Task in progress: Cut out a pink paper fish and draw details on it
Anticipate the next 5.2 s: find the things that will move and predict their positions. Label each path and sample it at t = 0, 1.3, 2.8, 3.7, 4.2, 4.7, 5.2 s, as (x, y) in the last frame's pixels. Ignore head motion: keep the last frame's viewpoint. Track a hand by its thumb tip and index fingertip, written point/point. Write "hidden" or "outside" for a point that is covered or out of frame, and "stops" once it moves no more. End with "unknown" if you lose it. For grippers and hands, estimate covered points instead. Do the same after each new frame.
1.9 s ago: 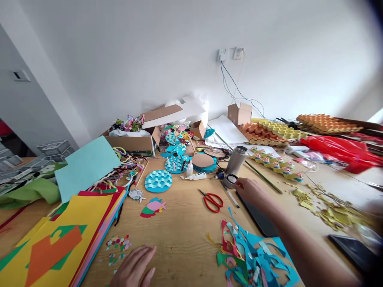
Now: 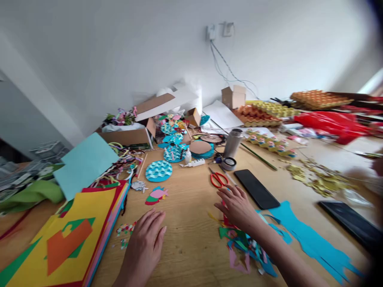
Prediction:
pink paper fish: (158, 194) (165, 197) (165, 201) (176, 203) stops
pen with black tip: (227, 176) (227, 176) (227, 176) (227, 176) (221, 170) (186, 198) (182, 195)
stack of green and multicolored paper fish: (154, 199) (163, 202) (162, 204) (169, 206) stops
left hand: (162, 226)/(166, 214) (161, 202)/(163, 188) (157, 208)/(159, 193) (172, 232)/(173, 216) (168, 227)/(169, 213) (174, 226)/(172, 211) (174, 226)/(172, 212)
right hand: (215, 203)/(215, 195) (190, 219)/(186, 215) (164, 199)/(166, 195) (224, 171)/(226, 169) (223, 173)/(221, 173) (180, 201)/(184, 198) (180, 204)/(180, 199)

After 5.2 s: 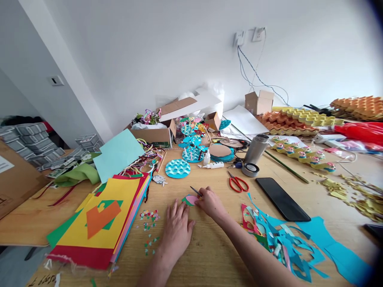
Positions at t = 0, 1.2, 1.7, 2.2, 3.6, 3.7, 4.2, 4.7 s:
pink paper fish: (192, 199) (208, 229) (208, 229) (202, 232) (208, 230) (209, 229) (207, 224) (207, 224)
pen with black tip: (200, 194) (210, 200) (241, 216) (209, 242) (253, 272) (261, 268) (223, 220) (222, 218)
left hand: (192, 220)/(190, 207) (183, 220)/(191, 210) (189, 240)/(201, 227) (173, 221)/(186, 211) (188, 239)/(206, 234) (193, 242)/(208, 237) (196, 247)/(208, 233) (196, 247)/(208, 227)
right hand: (198, 202)/(198, 198) (206, 202)/(203, 199) (248, 207)/(226, 198) (211, 238)/(199, 232) (246, 261)/(236, 258) (246, 251)/(239, 247) (213, 214)/(207, 221) (210, 214)/(211, 218)

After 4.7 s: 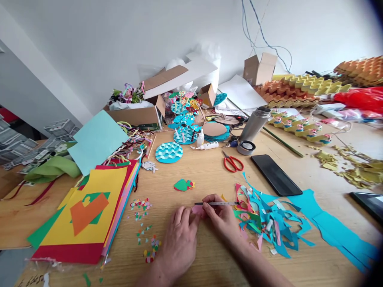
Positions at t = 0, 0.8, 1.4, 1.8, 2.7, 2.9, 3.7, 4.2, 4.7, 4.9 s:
pen with black tip: (217, 203) (220, 203) (222, 205) (227, 206) (223, 205) (224, 205) (222, 204) (224, 205) (225, 196) (226, 199)
left hand: (190, 231)/(201, 211) (189, 229)/(201, 213) (167, 205)/(167, 208) (173, 206)/(175, 207) (183, 211)/(184, 216) (184, 212)/(184, 216) (186, 213)/(186, 217) (174, 202)/(172, 212) (201, 227)/(204, 216) (186, 224)/(184, 205)
right hand: (203, 201)/(205, 203) (206, 200)/(208, 205) (208, 201)/(209, 205) (212, 202)/(213, 205) (214, 200)/(218, 212) (214, 200)/(218, 213) (214, 200)/(218, 211) (213, 202)/(218, 214) (214, 194)/(216, 199) (216, 195)/(215, 197)

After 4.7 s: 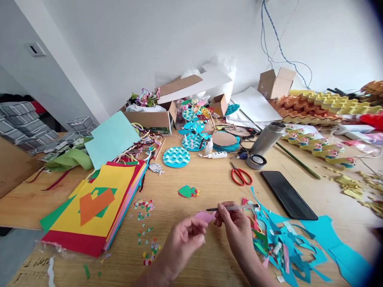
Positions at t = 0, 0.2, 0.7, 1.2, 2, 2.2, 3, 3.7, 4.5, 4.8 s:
pen with black tip: (231, 208) (233, 212) (222, 241) (235, 228) (217, 210) stops
left hand: (204, 236)/(208, 226) (189, 230)/(188, 211) (193, 234)/(191, 217) (195, 229)/(194, 221) (195, 248)/(204, 227) (195, 247)/(203, 228) (196, 249)/(203, 225) (197, 248)/(205, 222) (193, 245)/(203, 224) (194, 245)/(203, 225)
right hand: (220, 204)/(221, 210) (221, 206)/(220, 208) (202, 236)/(202, 231) (216, 219)/(215, 213) (203, 208)/(206, 215) stops

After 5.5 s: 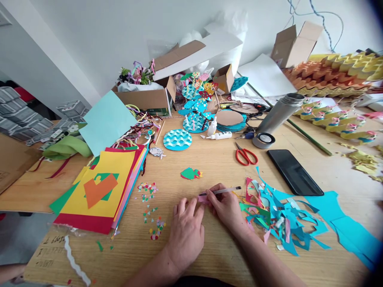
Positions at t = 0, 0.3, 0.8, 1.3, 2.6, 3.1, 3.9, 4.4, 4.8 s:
left hand: (197, 223)/(206, 204) (196, 223)/(206, 204) (194, 222)/(204, 201) (183, 212)/(191, 190) (187, 216)/(198, 195) (188, 216)/(198, 197) stops

